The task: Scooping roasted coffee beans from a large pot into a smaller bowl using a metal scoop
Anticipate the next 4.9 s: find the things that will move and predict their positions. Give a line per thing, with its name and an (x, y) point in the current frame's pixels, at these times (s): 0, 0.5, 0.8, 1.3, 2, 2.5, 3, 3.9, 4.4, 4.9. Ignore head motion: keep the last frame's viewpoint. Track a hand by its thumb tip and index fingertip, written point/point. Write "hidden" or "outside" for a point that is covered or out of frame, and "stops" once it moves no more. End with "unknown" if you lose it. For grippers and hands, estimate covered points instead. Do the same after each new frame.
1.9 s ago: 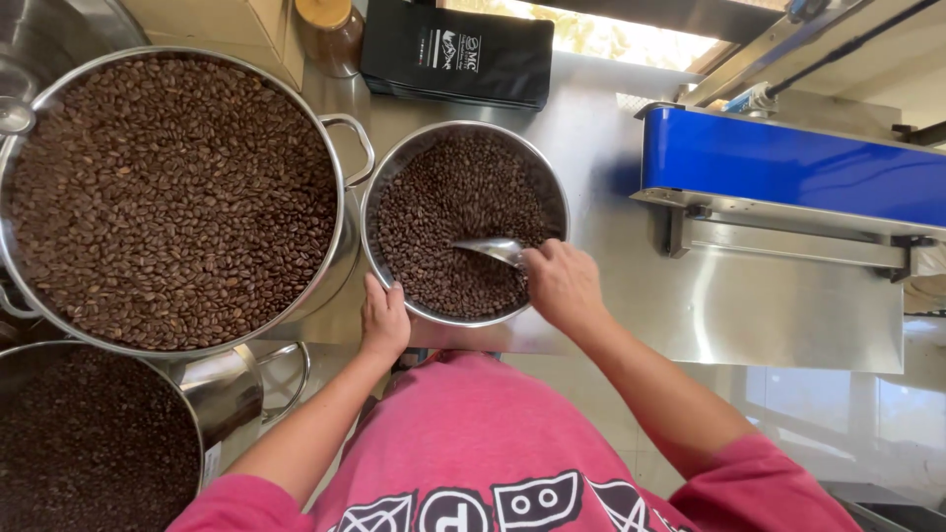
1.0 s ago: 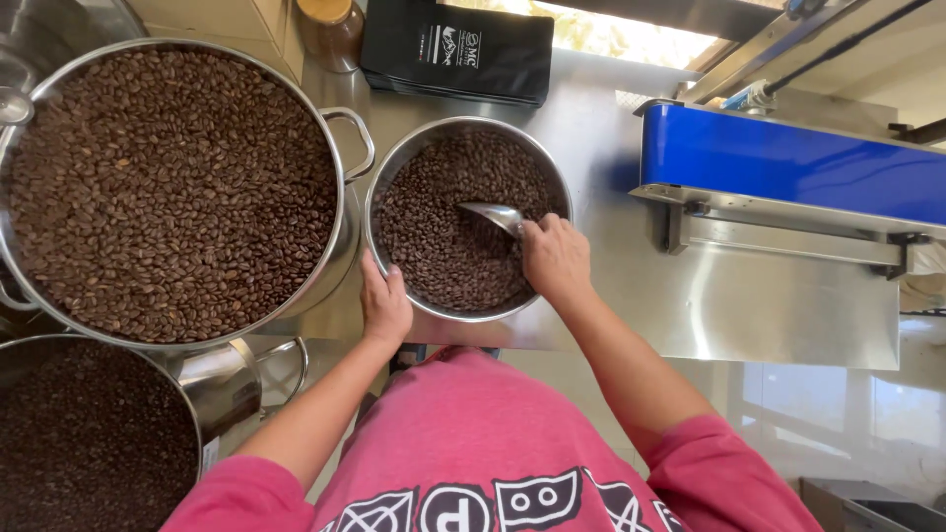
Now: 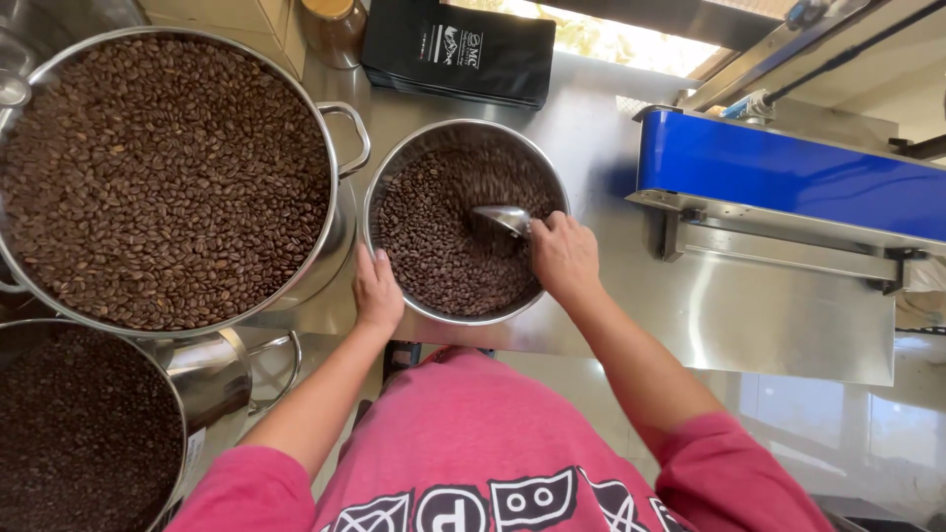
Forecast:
metal scoop: (508, 219) (520, 179) (499, 240) (494, 247) (496, 252) (532, 187) (496, 257) (496, 236) (488, 243) (496, 227)
left hand: (375, 250)/(374, 244) (373, 237)/(369, 231) (371, 236)/(373, 232) (394, 269)/(380, 261) (375, 233)/(374, 225) (384, 254)/(379, 248) (372, 236)/(371, 230) (369, 232)/(375, 232) (396, 277)/(393, 276) (366, 236)/(377, 241)
right hand: (534, 240)/(535, 238) (546, 204)/(546, 207) (528, 256)/(531, 254) (532, 258)/(529, 255) (531, 264)/(531, 261) (559, 215)/(562, 219) (533, 266)/(532, 264) (522, 254)/(521, 251) (524, 255)/(528, 256) (521, 251)/(521, 245)

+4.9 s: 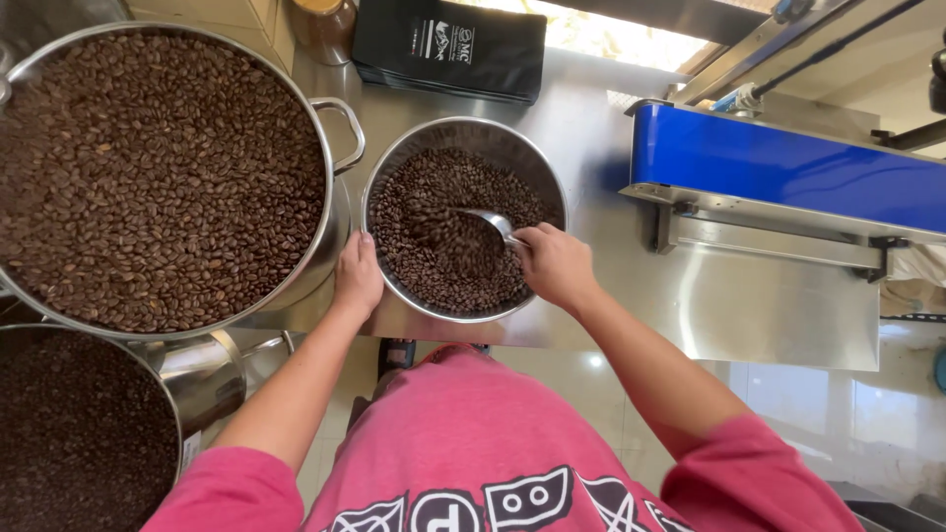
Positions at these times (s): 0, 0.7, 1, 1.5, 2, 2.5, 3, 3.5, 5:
metal scoop: (494, 223) (522, 191) (485, 204) (498, 215) (511, 180) (511, 220) (526, 186) (497, 253) (493, 235)
small steel bowl of coffee beans: (464, 219) (461, 221) (464, 220) (461, 219) (459, 224) (464, 224) (463, 222) (443, 216) (443, 216)
left hand: (363, 234)/(373, 239) (376, 245)/(373, 249) (368, 207)/(359, 185) (368, 237)/(354, 196) (378, 233)/(357, 194) (373, 236)/(359, 199) (391, 252)/(359, 220) (364, 421)/(449, 426) unknown
right hand: (519, 247)/(519, 241) (556, 222)/(555, 218) (513, 228)/(510, 226) (525, 240)/(526, 234) (538, 205)/(541, 204) (539, 241)/(541, 239) (552, 212)/(556, 214) (537, 262)/(535, 259) (526, 262)/(524, 251)

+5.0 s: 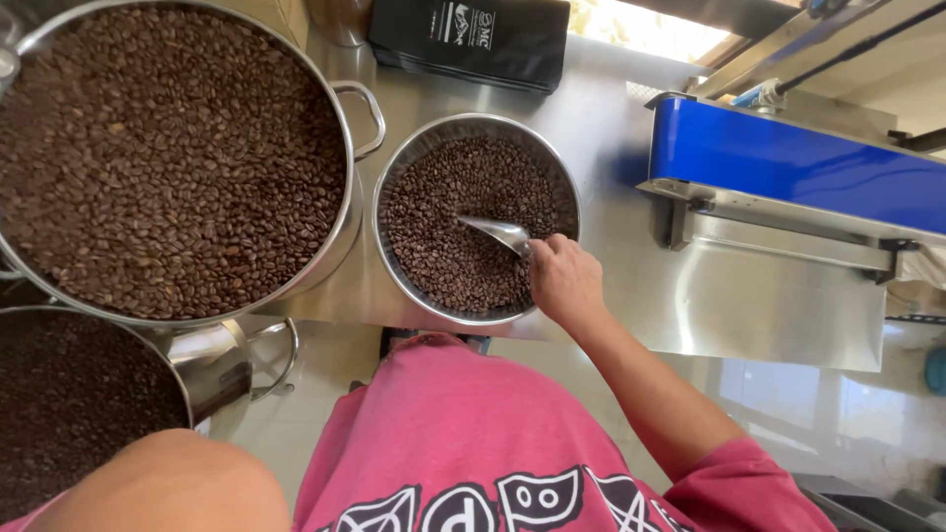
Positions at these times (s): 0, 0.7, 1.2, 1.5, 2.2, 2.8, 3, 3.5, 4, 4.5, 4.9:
metal scoop: (503, 233) (494, 264) (499, 238) (484, 203) (486, 244) (497, 248) (511, 229) (529, 179) (501, 237) (543, 180) (507, 253)
right hand: (535, 261)/(533, 251) (530, 277)/(529, 275) (537, 258)/(533, 254) (511, 231)/(510, 225) (513, 267)/(514, 263) (529, 269)/(529, 259) (540, 252)/(543, 249) (562, 210)/(560, 201) (532, 252)/(536, 249) (568, 211)/(576, 206) (536, 274)/(540, 268)

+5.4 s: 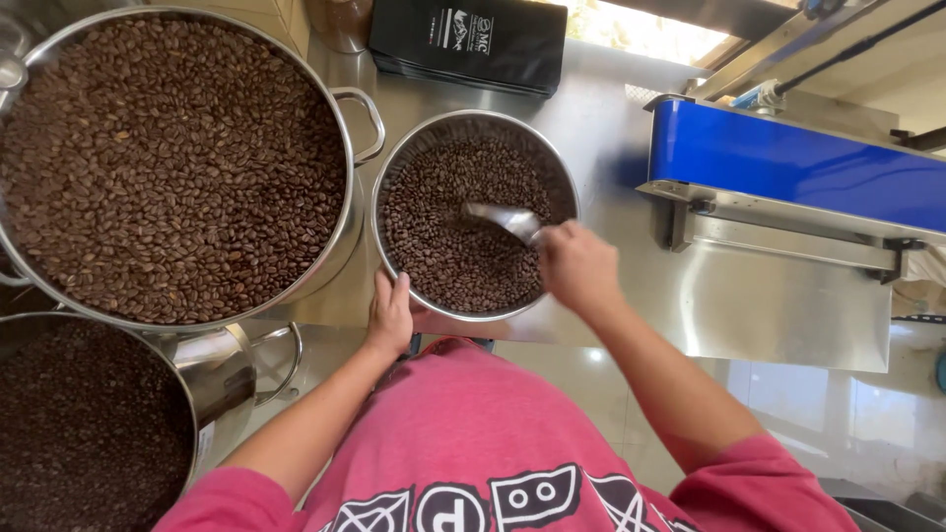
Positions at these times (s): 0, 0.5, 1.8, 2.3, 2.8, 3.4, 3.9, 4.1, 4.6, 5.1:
metal scoop: (511, 222) (499, 249) (510, 212) (519, 177) (513, 215) (501, 193) (497, 215) (510, 218) (506, 219) (492, 229)
left hand: (403, 271)/(397, 264) (372, 232)/(379, 231) (382, 257)/(392, 251) (378, 210)/(382, 214) (375, 239)/(385, 240) (362, 220)/(376, 223) (389, 263)/(402, 263) (395, 263)/(397, 267) (371, 237)/(387, 236) (409, 270)/(399, 266)
right hand: (545, 248)/(548, 246) (537, 267)/(538, 263) (534, 239)/(540, 234) (545, 204)/(548, 203) (542, 238)/(546, 232) (525, 219)/(525, 215) (528, 240)/(528, 234) (548, 245)/(547, 240) (533, 246)/(533, 237) (520, 252)/(529, 249)

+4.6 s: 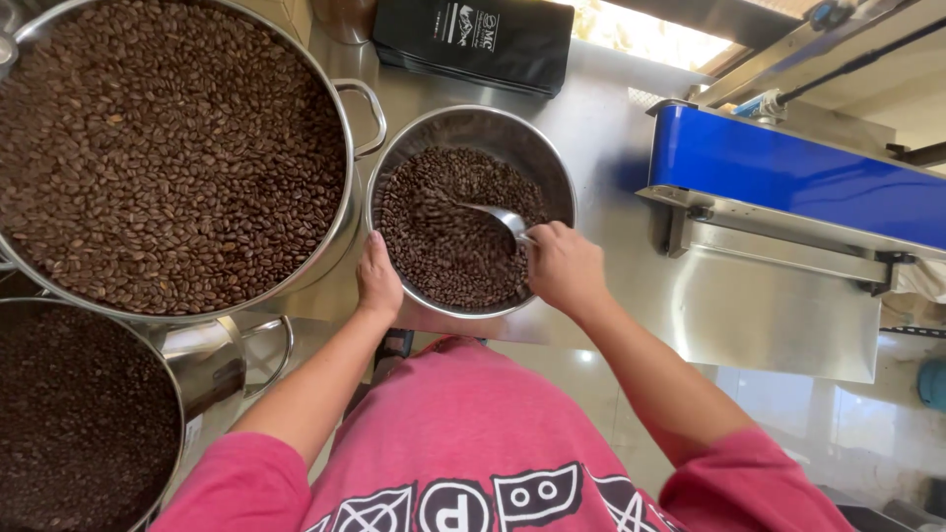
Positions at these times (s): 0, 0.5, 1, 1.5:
metal scoop: (506, 220) (492, 230) (502, 211) (480, 216)
left hand: (368, 234)/(384, 233) (407, 268)/(395, 264) (375, 226)/(381, 227) (399, 265)/(399, 264)
right hand: (532, 249)/(533, 239) (519, 253)/(528, 251) (519, 235)/(528, 232) (509, 239)/(513, 240)

